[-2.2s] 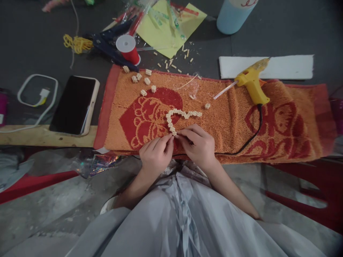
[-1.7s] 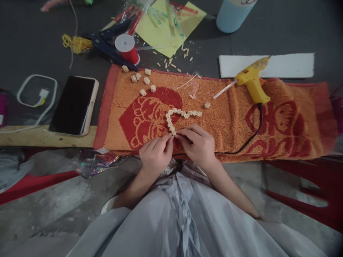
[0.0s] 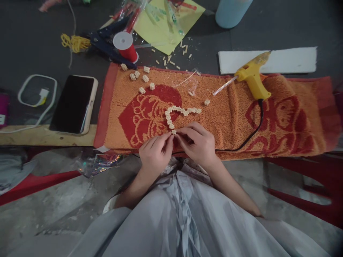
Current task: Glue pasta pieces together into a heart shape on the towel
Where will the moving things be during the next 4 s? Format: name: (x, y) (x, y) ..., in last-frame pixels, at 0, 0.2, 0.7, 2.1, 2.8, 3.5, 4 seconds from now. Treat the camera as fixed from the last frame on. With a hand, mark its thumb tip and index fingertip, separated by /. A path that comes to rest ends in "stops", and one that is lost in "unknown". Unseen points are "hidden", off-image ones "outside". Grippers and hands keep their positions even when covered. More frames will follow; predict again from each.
small ridged pasta piece: (174, 132) (174, 133) (175, 139) (183, 139) (172, 133) (173, 135) (173, 136)
yellow hot glue gun: (251, 73) (251, 73) (251, 73) (292, 53) (265, 91) (232, 104) (229, 105)
left hand: (171, 137)/(172, 134) (172, 139)/(172, 135) (175, 143)/(175, 140) (184, 143)/(181, 141) (171, 139)/(169, 135) (172, 140)/(171, 134) (171, 141)/(170, 132)
right hand: (178, 134)/(174, 133) (178, 136)/(176, 135) (179, 142)/(177, 141) (286, 56)/(273, 68) (244, 113)/(238, 105) (218, 123)/(212, 115) (216, 124)/(209, 113)

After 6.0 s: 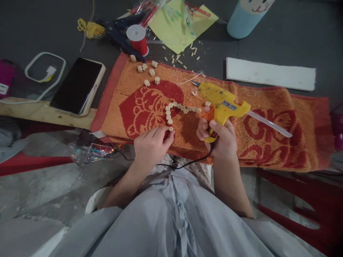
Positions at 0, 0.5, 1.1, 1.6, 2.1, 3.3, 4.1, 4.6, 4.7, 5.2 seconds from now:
small ridged pasta piece: (171, 128) (171, 126) (170, 126) (167, 129) (167, 134) (169, 136) (170, 138) stops
yellow hot glue gun: (223, 104) (224, 104) (225, 105) (223, 130) (226, 139) (218, 151) (220, 151) (220, 152) (220, 151) (223, 150)
left hand: (171, 132)/(168, 131) (171, 129)/(167, 130) (169, 130)/(167, 129) (165, 132)/(165, 127) (167, 137)/(167, 131) (165, 139)/(169, 131) (165, 141)/(172, 133) stops
right hand: (210, 122)/(208, 114) (210, 121)/(207, 112) (220, 122)/(205, 120) (210, 143)/(203, 143) (210, 153)/(204, 147) (215, 170)/(203, 167) (216, 167)/(204, 167) stops

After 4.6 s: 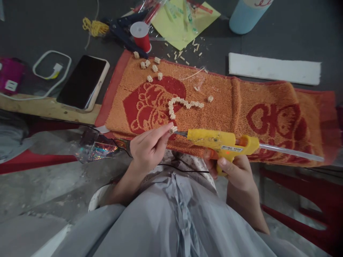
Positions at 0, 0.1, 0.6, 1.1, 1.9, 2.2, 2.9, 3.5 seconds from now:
right hand: (219, 158)/(206, 159) (219, 158)/(206, 159) (221, 158)/(207, 159) (222, 158)/(208, 162) (223, 160)/(210, 164) stops

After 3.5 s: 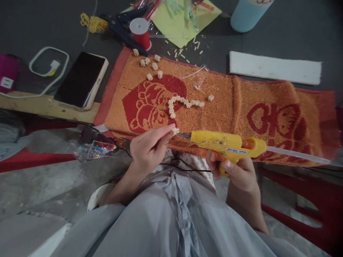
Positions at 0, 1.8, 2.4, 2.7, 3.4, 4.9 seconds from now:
small ridged pasta piece: (175, 131) (171, 126) (176, 130) (174, 128) (173, 122) (173, 121)
yellow hot glue gun: (229, 145) (298, 96) (262, 58) (255, 65) (252, 68) (252, 68)
left hand: (171, 134)/(176, 127) (169, 130)/(169, 122) (173, 134)/(174, 126) (171, 133)/(173, 125) (171, 126)/(170, 123) (172, 124)/(169, 122)
right hand: (223, 161)/(211, 164) (269, 109)/(275, 106) (263, 75)/(273, 65) (251, 81)/(271, 70) (183, 106)/(171, 100) (180, 106)/(167, 101)

